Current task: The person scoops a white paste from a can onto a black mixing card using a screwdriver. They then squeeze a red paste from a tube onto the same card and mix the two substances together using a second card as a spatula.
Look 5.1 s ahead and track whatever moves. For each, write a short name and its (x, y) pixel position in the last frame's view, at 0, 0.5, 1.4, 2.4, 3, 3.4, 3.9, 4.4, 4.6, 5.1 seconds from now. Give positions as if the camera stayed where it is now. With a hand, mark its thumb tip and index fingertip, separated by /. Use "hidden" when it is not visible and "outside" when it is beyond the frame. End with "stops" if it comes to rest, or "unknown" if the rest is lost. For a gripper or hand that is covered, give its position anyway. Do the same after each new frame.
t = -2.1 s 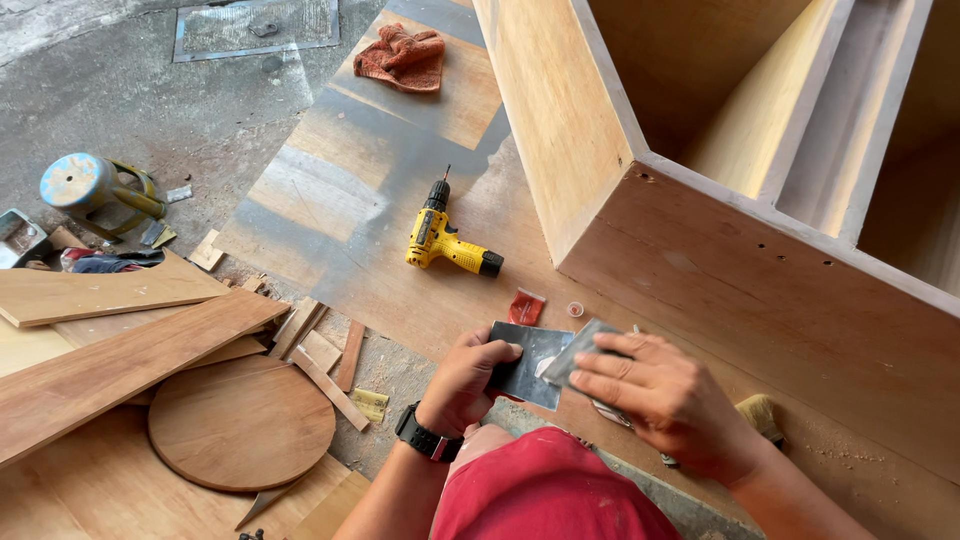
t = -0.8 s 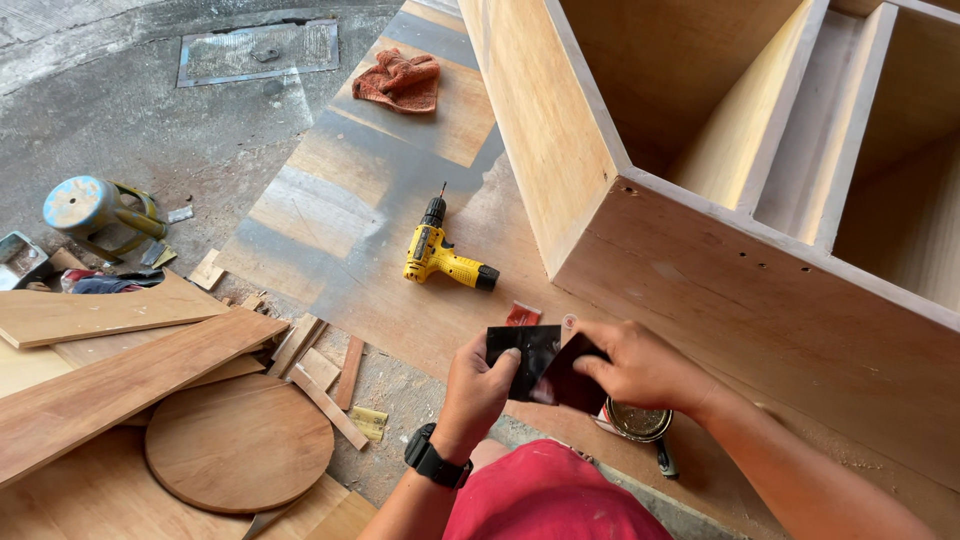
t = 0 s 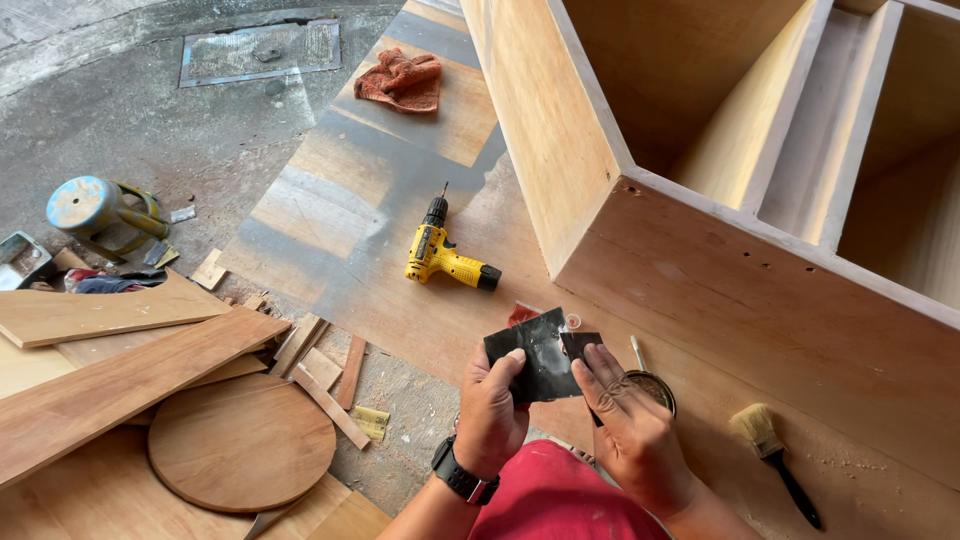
black mixing card: (533, 357) (536, 373) (533, 379) (523, 378) (528, 387) (527, 392) (525, 383) stops
dark glossy spatula card: (582, 360) (627, 353) (621, 377) (592, 380) (589, 379) (595, 376) (592, 372) (584, 368) (595, 364) (594, 363)
left hand: (522, 352)/(521, 338) (526, 369)/(532, 349) (527, 368)/(528, 361) (514, 368)/(516, 364) (521, 374)/(518, 372) (524, 380)/(520, 378) (519, 371)/(517, 366) (524, 365)/(519, 361) (523, 364)/(514, 363) (526, 367)/(523, 363)
right hand: (611, 397)/(577, 366) (639, 342)/(630, 315) (626, 360)/(623, 354) (619, 415)/(572, 396) (605, 424)/(572, 404) (623, 412)/(577, 397) (625, 409)/(575, 395) (628, 404)/(569, 390) (627, 401)/(579, 386) (624, 400)/(581, 383)

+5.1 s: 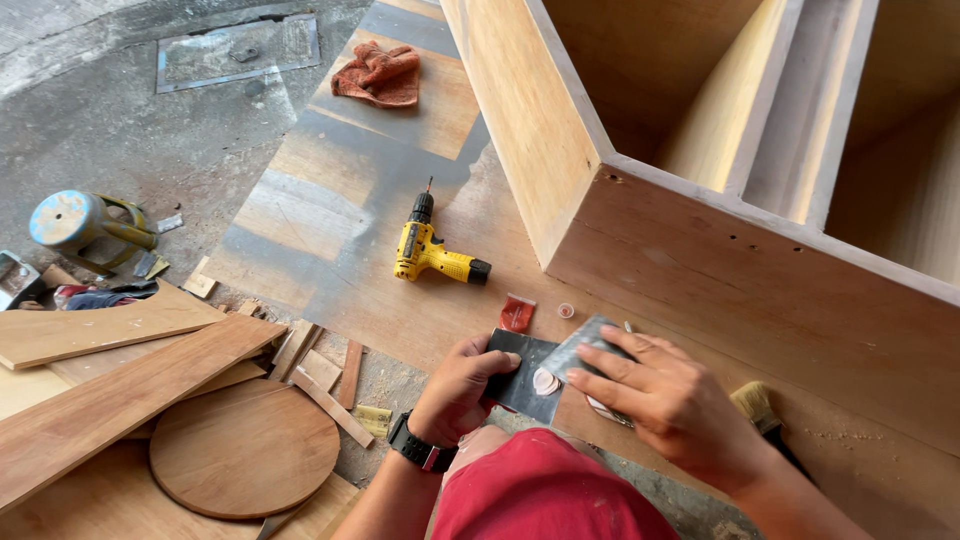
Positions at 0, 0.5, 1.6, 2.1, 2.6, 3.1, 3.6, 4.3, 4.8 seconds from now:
black mixing card: (523, 374) (536, 368) (535, 374) (542, 373) (542, 367) (539, 365) (540, 353) (559, 345) (555, 356)
dark glossy spatula card: (586, 355) (630, 367) (643, 361) (632, 347) (603, 351) (598, 353) (589, 382) (615, 344) (633, 374)
left hand: (520, 362)/(517, 358) (527, 358)/(537, 352) (524, 363)/(533, 348) (532, 362)/(545, 349) (533, 353)/(544, 348) (532, 354)/(545, 343) (532, 344)/(535, 338) (548, 327)/(547, 321) (545, 332)/(551, 332)
right hand: (619, 391)/(574, 377) (646, 369)/(640, 345) (654, 353)/(651, 345) (649, 341)/(648, 335) (614, 343)/(609, 334) (605, 341)/(601, 333) (596, 373)/(570, 348) (624, 385)/(610, 357) (642, 357)/(613, 333)

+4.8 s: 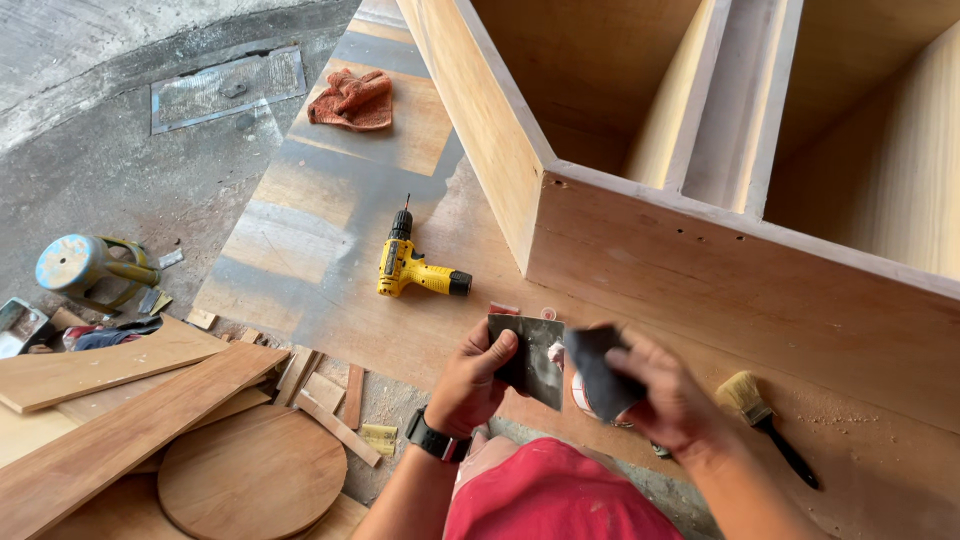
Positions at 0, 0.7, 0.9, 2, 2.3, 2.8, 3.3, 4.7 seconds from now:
black mixing card: (526, 359) (524, 378) (524, 376) (519, 364) (524, 366) (520, 363) (526, 371) (507, 356)
dark glossy spatula card: (603, 370) (599, 365) (591, 389) (640, 342) (609, 355) (585, 362) (593, 358) (600, 368)
left hand: (515, 336)/(522, 335) (520, 353)/(526, 363) (515, 351)/(522, 358) (503, 342)/(514, 343) (516, 343)/(524, 353) (508, 342)/(517, 340) (514, 347)/(526, 352) (491, 335)/(502, 321)
right hand: (608, 353)/(582, 331) (607, 357)/(596, 338) (596, 375)/(584, 357) (655, 332)/(647, 313) (622, 349)/(614, 327) (611, 401)/(565, 378) (636, 405)/(566, 388) (617, 374)/(604, 336)

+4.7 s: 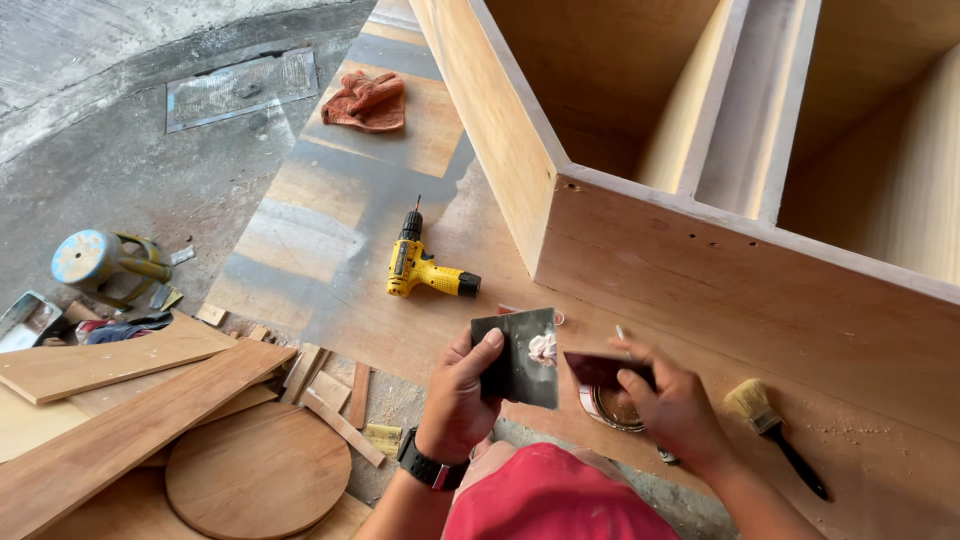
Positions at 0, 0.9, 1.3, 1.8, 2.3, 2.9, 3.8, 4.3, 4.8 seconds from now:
black mixing card: (514, 357) (530, 377) (530, 380) (536, 353) (537, 367) (531, 378) (522, 370) (527, 374) (519, 351)
dark glossy spatula card: (607, 372) (604, 367) (587, 385) (581, 343) (606, 396) (612, 365) (628, 383) (597, 374) (574, 364)
left hand: (499, 337)/(510, 323) (526, 349)/(537, 353) (528, 353)/(534, 360) (518, 338)/(524, 329) (520, 347)/(527, 345) (522, 354)/(533, 350) (510, 348)/(516, 347) (524, 348)/(528, 358) (504, 335)/(513, 327)
right hand: (624, 378)/(612, 341) (622, 357)/(602, 326) (594, 371)/(588, 360) (617, 397)/(586, 363) (609, 397)/(594, 369) (620, 368)/(597, 349) (635, 380)/(617, 357) (601, 365)/(586, 364) (594, 417)/(562, 384)

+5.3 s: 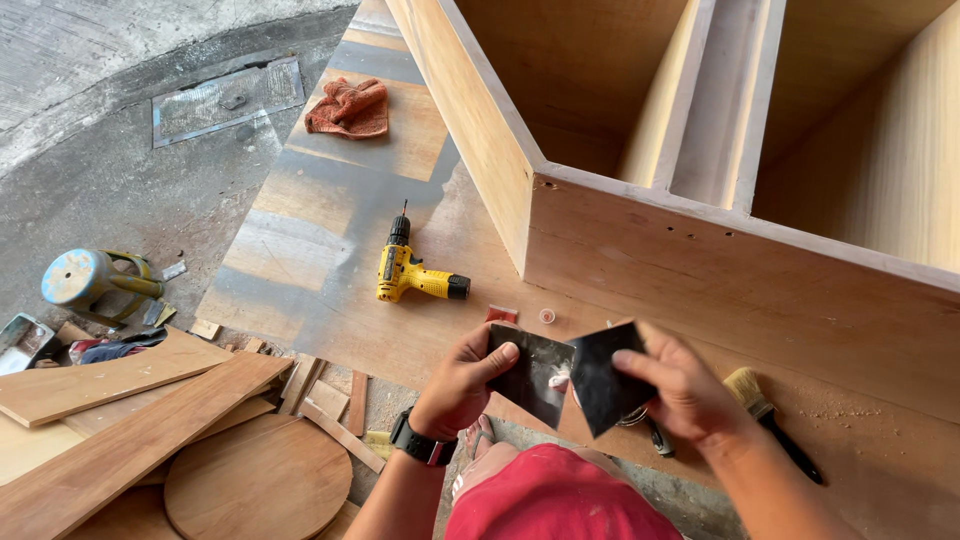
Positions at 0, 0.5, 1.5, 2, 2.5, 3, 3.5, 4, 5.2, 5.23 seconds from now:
black mixing card: (530, 372) (520, 371) (513, 347) (528, 367) (502, 359) (514, 362) (518, 361) (524, 361) (548, 367) (548, 367)
dark glossy spatula card: (609, 376) (594, 357) (575, 349) (595, 357) (627, 328) (592, 356) (583, 358) (589, 350) (617, 353) (611, 354)
left hand: (516, 350)/(522, 347) (518, 346)/(521, 350) (496, 332)/(502, 325) (522, 343)/(526, 337) (492, 341)/(500, 334) (507, 337)/(516, 339) (506, 337)/(510, 342) (511, 338)/(514, 341) (540, 341)/(538, 344) (541, 341)/(540, 344)
right hand: (613, 359)/(606, 347) (611, 352)/(598, 333) (617, 390)/(565, 361) (602, 345)/(591, 334) (641, 323)/(638, 310) (600, 347)/(609, 348) (591, 379)/(589, 371) (637, 385)/(570, 369) (662, 386)/(597, 377) (659, 389)/(595, 381)

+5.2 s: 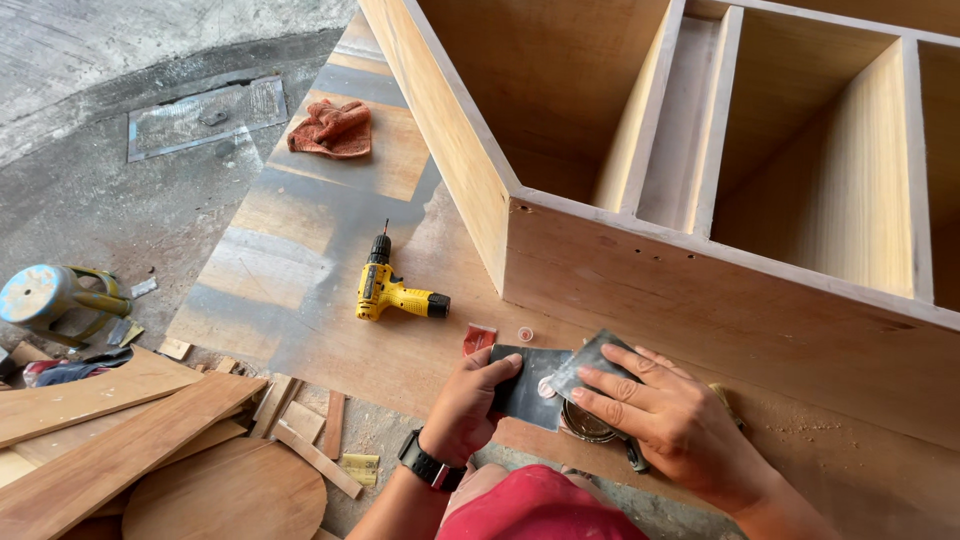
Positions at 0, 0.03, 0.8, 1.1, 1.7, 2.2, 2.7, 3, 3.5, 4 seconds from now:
black mixing card: (528, 386) (528, 385) (542, 380) (535, 381) (525, 374) (529, 368) (535, 365) (538, 356) (526, 371) (516, 356)
dark glossy spatula card: (594, 370) (588, 371) (597, 380) (597, 373) (575, 379) (582, 364) (592, 362) (576, 371) (581, 372) (614, 387)
left hand: (520, 359)/(519, 362) (521, 359)/(520, 363) (537, 352)/(533, 358) (535, 350)/(532, 357) (526, 344)/(516, 351) (527, 338)/(516, 348) (529, 340)/(525, 347) (533, 342)/(538, 340) (520, 347)/(524, 342) (502, 328)/(511, 325)
right hand: (637, 402)/(575, 394) (634, 405)/(573, 398) (625, 421)/(580, 406) (635, 407)/(577, 394) (613, 406)/(552, 393) (623, 401)/(563, 386) (634, 397)/(576, 382) (599, 406)/(556, 387) (621, 406)/(566, 384) (627, 371)/(615, 354)

